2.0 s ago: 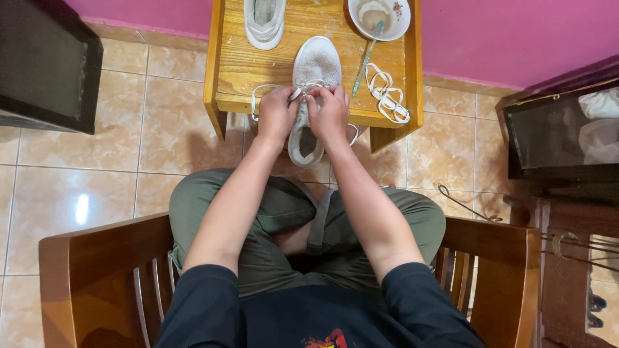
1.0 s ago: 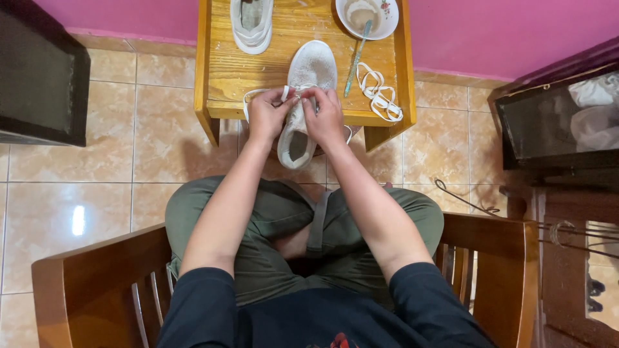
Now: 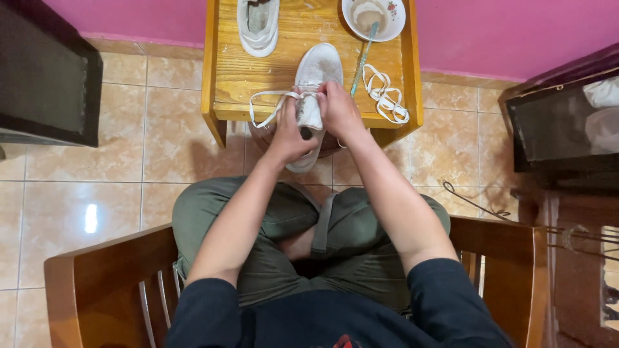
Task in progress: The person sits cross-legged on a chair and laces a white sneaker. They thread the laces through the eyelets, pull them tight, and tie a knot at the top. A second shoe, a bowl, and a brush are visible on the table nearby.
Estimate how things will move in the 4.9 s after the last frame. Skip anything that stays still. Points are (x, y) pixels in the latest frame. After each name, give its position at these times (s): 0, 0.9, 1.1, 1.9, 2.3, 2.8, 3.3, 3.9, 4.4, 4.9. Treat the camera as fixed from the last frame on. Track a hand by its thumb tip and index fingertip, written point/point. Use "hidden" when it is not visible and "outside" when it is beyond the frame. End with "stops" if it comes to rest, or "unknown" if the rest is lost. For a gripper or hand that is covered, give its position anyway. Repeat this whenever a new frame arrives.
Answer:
white sneaker: (311, 104) (311, 105) (313, 104) (310, 104) (317, 100) (318, 102) (314, 109) (298, 104) stops
white shoelace: (300, 94) (397, 134) (404, 144) (311, 116) (319, 96) (323, 108) (323, 109) (334, 97) (301, 108) (295, 107)
left hand: (318, 138)/(297, 90) (300, 122)/(289, 93) (302, 121)/(292, 93) (303, 123)/(301, 95) (293, 94)/(296, 85) (304, 119)/(319, 100) (295, 121)/(300, 105) (294, 122)/(288, 100) (288, 112)/(289, 102) (298, 133)/(283, 96)
right hand: (318, 93)/(319, 92) outside outside/(617, 308) (328, 109)/(328, 100) (335, 105)/(334, 106) (340, 125)/(325, 109) (348, 119)/(338, 114) (378, 82)/(359, 81) (243, 147)/(248, 150) (302, 121)/(308, 111)

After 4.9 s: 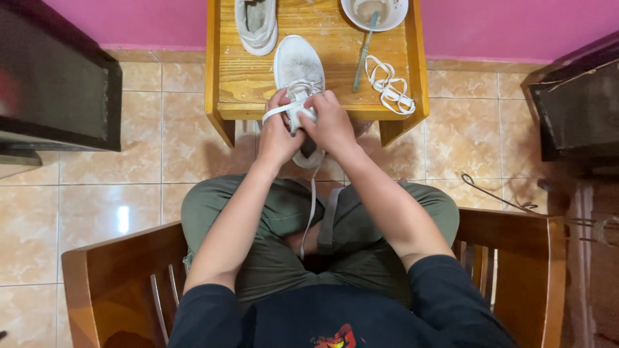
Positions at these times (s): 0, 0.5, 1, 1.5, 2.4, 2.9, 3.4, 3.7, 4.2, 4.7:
white sneaker: (301, 97) (301, 101) (303, 100) (309, 91) (312, 88) (309, 85) (316, 84) (312, 83) (311, 85) (317, 90)
white shoelace: (295, 103) (305, 98) (305, 93) (315, 79) (404, 52) (354, 104) (341, 109) (346, 106) (345, 101) (351, 98)
left hand: (299, 129)/(283, 92) (290, 92)/(286, 99) (293, 97)/(276, 74) (306, 85)/(294, 57) (320, 104)/(301, 66) (327, 118)/(308, 111) (313, 102)/(305, 103) (328, 109)/(307, 110) (322, 95)/(306, 110) (321, 100)/(308, 108)
right hand: (302, 116)/(309, 107) (309, 106)/(309, 108) (313, 98)/(312, 100) (327, 76)/(325, 77) (495, 73)/(489, 49) (397, 75)/(392, 68) (354, 88)/(341, 93) (332, 108)/(337, 97) (325, 115)/(324, 104) (334, 109)/(334, 103)

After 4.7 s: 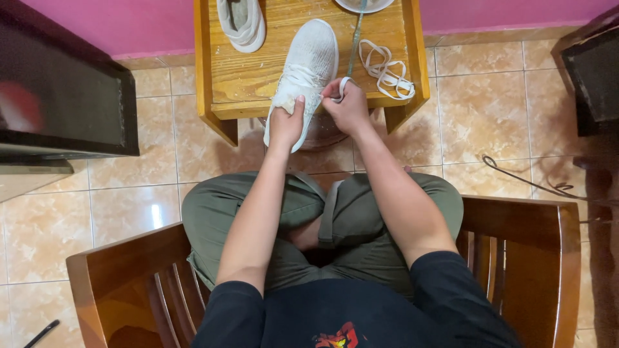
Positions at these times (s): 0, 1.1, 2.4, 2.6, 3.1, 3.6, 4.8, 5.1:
white sneaker: (302, 83) (304, 87) (306, 87) (305, 87) (301, 87) (279, 76) (269, 69) (262, 60)
white shoelace: (339, 87) (335, 89) (328, 93) (327, 92) (326, 90) (317, 92) (368, 185) (391, 175)
left hand: (305, 93)/(297, 102) (313, 97)/(295, 100) (312, 99)/(298, 110) (311, 100)/(300, 114) (300, 97)/(300, 113) (284, 95)/(299, 111) (258, 84)/(276, 93) (246, 86)/(265, 96)
right hand: (322, 100)/(322, 95) (317, 104)/(319, 99) (314, 106)/(312, 101) (314, 106)/(312, 98) (308, 100)/(310, 99) (310, 102)/(330, 92) outside/(533, 340) outside

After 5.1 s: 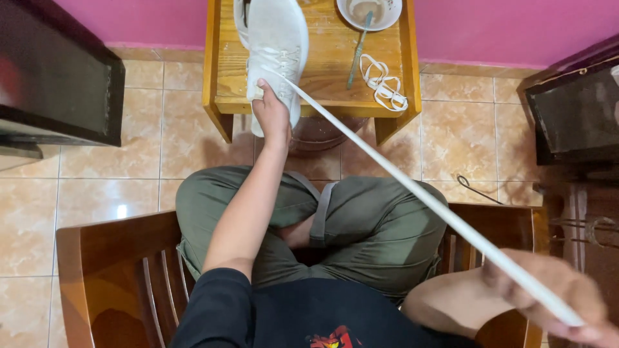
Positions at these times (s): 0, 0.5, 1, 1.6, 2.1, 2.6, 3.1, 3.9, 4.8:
white sneaker: (276, 60) (255, 66) (307, 76) (349, 79) (332, 103) (330, 104) (327, 107) (347, 97) (320, 113)
white shoelace: (397, 172) (358, 118) (307, 86) (348, 81) (334, 105) (335, 110) (324, 118) (253, 107) (298, 81)
left hand: (259, 81)/(272, 95) (261, 93)/(269, 108) (325, 124)/(329, 110) (346, 162)/(347, 137) (307, 117)/(312, 116) (313, 128)/(310, 129) (300, 129)/(296, 122) (58, 107)/(99, 128) (279, 63)/(274, 46)
right hand: (605, 339)/(577, 338) (458, 183)/(449, 182) (325, 121)/(346, 78) (365, 116)/(391, 85) (348, 126)/(369, 88) (351, 120)/(367, 89) (352, 124)/(364, 89) (372, 116)/(378, 81) (338, 121)/(344, 93)

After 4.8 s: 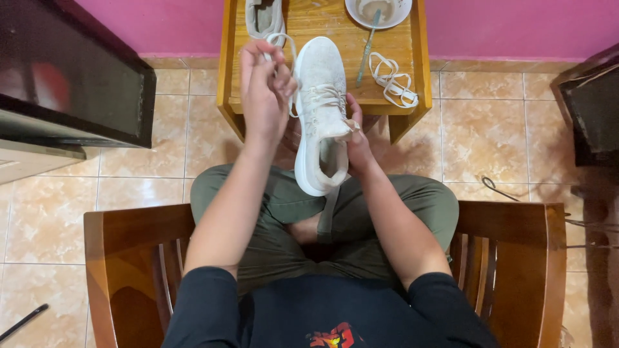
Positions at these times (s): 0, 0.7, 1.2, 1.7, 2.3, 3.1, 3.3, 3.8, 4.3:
white shoelace: (293, 82) (317, 101) (319, 104) (321, 103) (320, 100) (315, 108) (316, 108) (320, 104) (323, 102)
left hand: (275, 66)/(268, 50) (309, 114)/(315, 96) (320, 116)/(311, 115) (314, 123)/(313, 110) (308, 109)/(302, 110) (303, 121)/(298, 123) (302, 121)/(297, 123) (298, 120)/(293, 124) (304, 118)/(308, 114)
right hand: (339, 121)/(348, 94) (339, 118)/(344, 94) (336, 118)/(347, 91) (336, 120)/(354, 90) (338, 118)/(356, 88) (343, 118)/(358, 89) (340, 118)/(357, 88) (336, 121)/(362, 87) (342, 118)/(363, 87)

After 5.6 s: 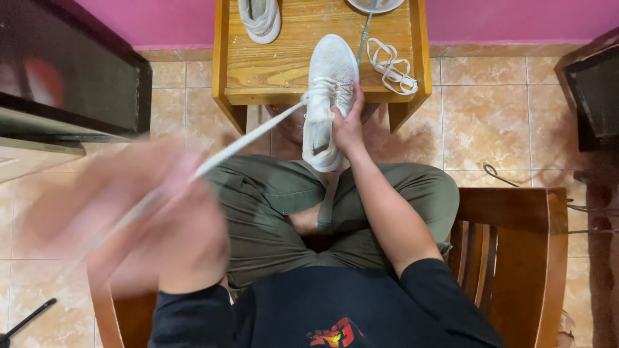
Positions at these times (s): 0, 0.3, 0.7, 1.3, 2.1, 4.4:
white sneaker: (330, 101) (323, 106) (308, 97) (305, 88) (308, 79) (297, 84)
white shoelace: (259, 131) (236, 185) (309, 86) (303, 83) (307, 84) (273, 121)
left hand: (122, 204)/(93, 179) (146, 314)/(161, 289) (298, 122)/(280, 98) (277, 89)/(284, 97) (296, 95)/(296, 96) (293, 103)/(283, 93)
right hand: (335, 107)/(356, 81) (331, 107)/(350, 81) (319, 96)/(340, 80) (320, 89)/(324, 94) (326, 85)/(324, 92) (263, 89)/(258, 87)

